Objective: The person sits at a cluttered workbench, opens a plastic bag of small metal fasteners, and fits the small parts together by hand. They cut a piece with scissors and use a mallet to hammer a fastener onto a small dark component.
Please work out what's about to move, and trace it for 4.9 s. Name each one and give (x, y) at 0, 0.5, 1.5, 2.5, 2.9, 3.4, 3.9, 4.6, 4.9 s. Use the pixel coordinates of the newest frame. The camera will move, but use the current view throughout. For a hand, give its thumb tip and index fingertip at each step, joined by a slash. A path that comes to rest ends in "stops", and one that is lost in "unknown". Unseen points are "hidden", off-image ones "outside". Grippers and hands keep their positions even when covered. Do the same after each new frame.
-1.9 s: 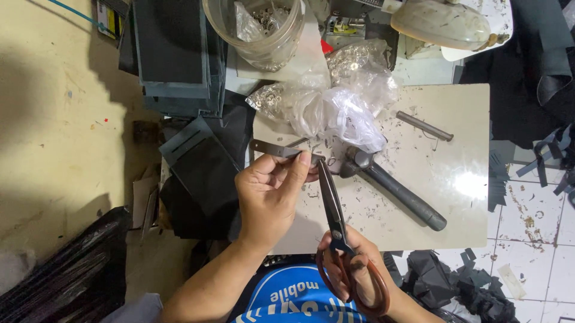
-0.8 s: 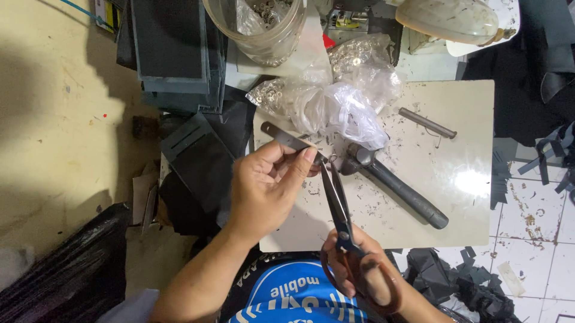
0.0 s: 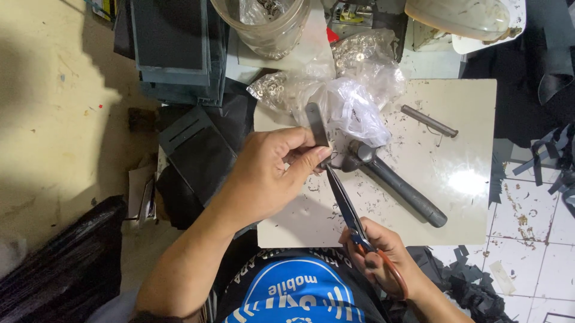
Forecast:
brown leather strip: (318, 131) (341, 134) (352, 155) (286, 121) (275, 126) (271, 149) (303, 193) (271, 177) (278, 172)
large brown-handled scissors: (359, 237) (370, 236) (383, 230) (438, 169) (456, 157) (435, 154) stops
left hand: (325, 157)/(325, 159) (332, 159)/(307, 171) (332, 164)/(322, 175) (301, 143)/(298, 143) (291, 141)/(289, 136) (290, 156)/(284, 151) (320, 198)/(317, 193) (274, 168)/(273, 159) (279, 166)/(279, 157)
right hand: (369, 253)/(342, 243) (401, 252)/(353, 250) (382, 251)/(366, 237) (432, 185)/(439, 162) (448, 179)/(462, 146) (438, 177)/(443, 148) (328, 194)/(330, 183) (295, 149)/(298, 154) (300, 159)/(298, 156)

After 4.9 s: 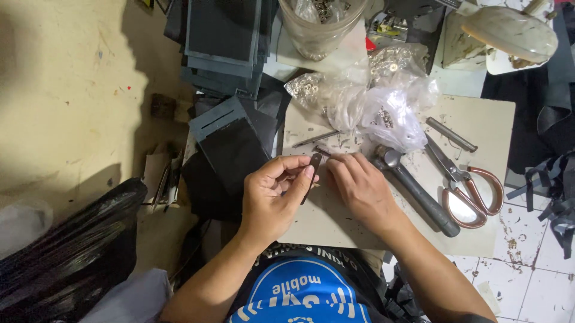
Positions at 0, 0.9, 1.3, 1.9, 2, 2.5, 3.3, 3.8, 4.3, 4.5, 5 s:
brown leather strip: (310, 177) (340, 180) (332, 189) (338, 183) (338, 182) (332, 190) (337, 185) (329, 175) stops
left hand: (313, 171)/(312, 161) (340, 180)/(344, 172) (341, 180)/(341, 173) (345, 179)/(342, 171) (343, 178)/(340, 172) (340, 177)/(338, 174) (341, 181)/(337, 175) (331, 173)/(329, 177) (324, 179)/(331, 173) stops
right hand: (329, 166)/(327, 163) (341, 176)/(348, 173) (352, 169)/(347, 166) (347, 173)/(347, 169) (348, 172)/(346, 170) (350, 173)/(347, 170) (346, 176)/(345, 169) (356, 186)/(346, 174) (347, 193)/(333, 176) (349, 193)/(332, 176) (377, 158)/(369, 145)

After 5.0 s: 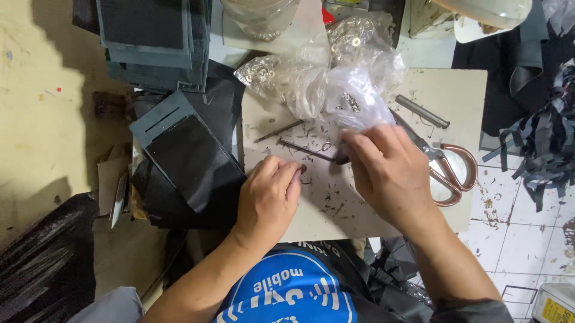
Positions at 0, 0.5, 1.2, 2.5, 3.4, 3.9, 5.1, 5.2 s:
long nail punch: (307, 151) (307, 151) (307, 151) (307, 151) (304, 140) (328, 168) (312, 178) (312, 178)
white plastic bag of fasteners: (357, 100) (371, 70) (356, 89) stops
small metal snap socket: hidden hidden (312, 178) (304, 165) (302, 166) (300, 165) hidden hidden
right hand: (350, 146)/(341, 133) (326, 105)/(324, 101) (322, 184)/(313, 179) (311, 171)/(311, 165) (316, 141)/(315, 140) (334, 172)/(333, 161) (307, 172)/(299, 173) (313, 171)/(301, 171)

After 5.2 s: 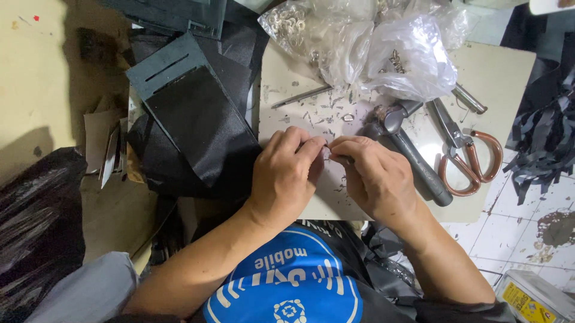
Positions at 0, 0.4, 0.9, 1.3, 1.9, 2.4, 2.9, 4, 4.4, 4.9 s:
brown leather strip: (323, 152) (324, 153) (322, 154) hidden hidden hidden hidden hidden hidden (334, 178)
black-handled hammer: (407, 151) (407, 151) (407, 151) (407, 151) (407, 151) (419, 155) (413, 205) (398, 177) (386, 162) (392, 151)
long nail punch: (341, 158) (345, 159) (344, 159) (346, 157) (344, 159) (344, 158) hidden hidden hidden (329, 140)
left hand: (320, 155)/(322, 147) (320, 155)/(323, 147) (306, 158)/(324, 143) (350, 168)/(356, 139) (335, 165)/(346, 154) (330, 158)/(346, 153) (327, 165)/(347, 148) (334, 165)/(349, 149) (335, 157)/(346, 146) (331, 140)/(338, 137)
right hand: (344, 151)/(330, 149) (343, 150)/(333, 148) (345, 152)/(332, 153) (338, 164)/(339, 146) (373, 144)/(377, 122) (400, 158)/(408, 133) (417, 218)/(417, 172) (429, 209)/(413, 165) (418, 200)/(409, 142) (399, 175)/(405, 148)

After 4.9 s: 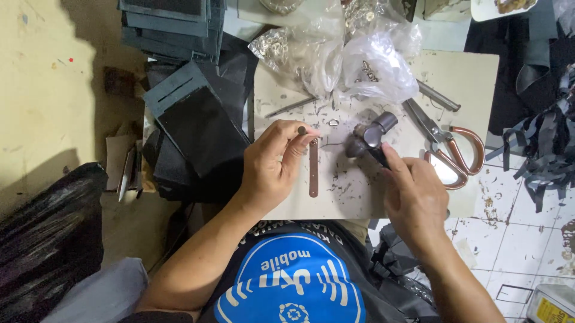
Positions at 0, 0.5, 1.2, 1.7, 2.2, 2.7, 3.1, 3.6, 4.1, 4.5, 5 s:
brown leather strip: (314, 168) (328, 159) (342, 156) (352, 158) (354, 159) (352, 156) (355, 157) (360, 159) (341, 165) (336, 159) (348, 159)
black-handled hammer: (379, 151) (396, 161) stops
long nail punch: (305, 134) (277, 119) (303, 125) (303, 125) (303, 125) (303, 125) (303, 125) (303, 125) (303, 125) (303, 125) (284, 70)
left hand: (308, 135)/(313, 132) (270, 109)/(277, 112) (318, 158)/(328, 144) (317, 158)/(324, 147) (330, 149)/(331, 148) (325, 149)/(333, 145) (325, 150)/(335, 145) (322, 146)/(336, 146) (321, 159)/(324, 159) (295, 145)/(294, 140) (283, 107)/(277, 106)
right hand: (387, 171)/(387, 145) (322, 161)/(317, 168) (334, 161)/(339, 152) (330, 163)/(342, 153) (330, 165)/(341, 155) (338, 160)/(344, 161) (344, 153)/(341, 161) (345, 152)/(339, 163) (335, 162)/(328, 172) (339, 165)/(334, 163) (341, 159)/(339, 158)

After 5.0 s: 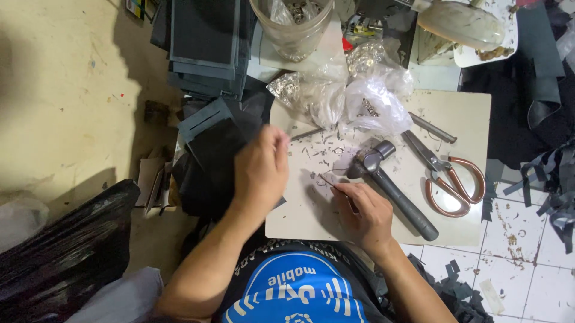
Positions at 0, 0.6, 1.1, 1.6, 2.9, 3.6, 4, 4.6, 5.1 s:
brown leather strip: (336, 184) (335, 186) (340, 175) (316, 164) (293, 158) (301, 160) stops
long nail punch: (283, 111) (268, 65) (254, 71) stops
small metal snap socket: hidden hidden (329, 166) (295, 145) hidden hidden hidden hidden hidden
left hand: (285, 141)/(280, 140) (272, 82)/(263, 74) (307, 155)/(305, 167) (296, 153)/(300, 152) (301, 159)/(303, 150) (308, 160)/(313, 153) (310, 164)/(316, 157) (316, 167)/(321, 163) (318, 165)/(321, 160)
right hand: (335, 186)/(333, 185) (337, 189)/(335, 184) (342, 176)/(341, 174) (332, 179)/(340, 169) (336, 152)/(332, 148) (327, 156)/(326, 150) (327, 163)/(328, 156) (328, 172)/(330, 166) (334, 171)/(334, 167)

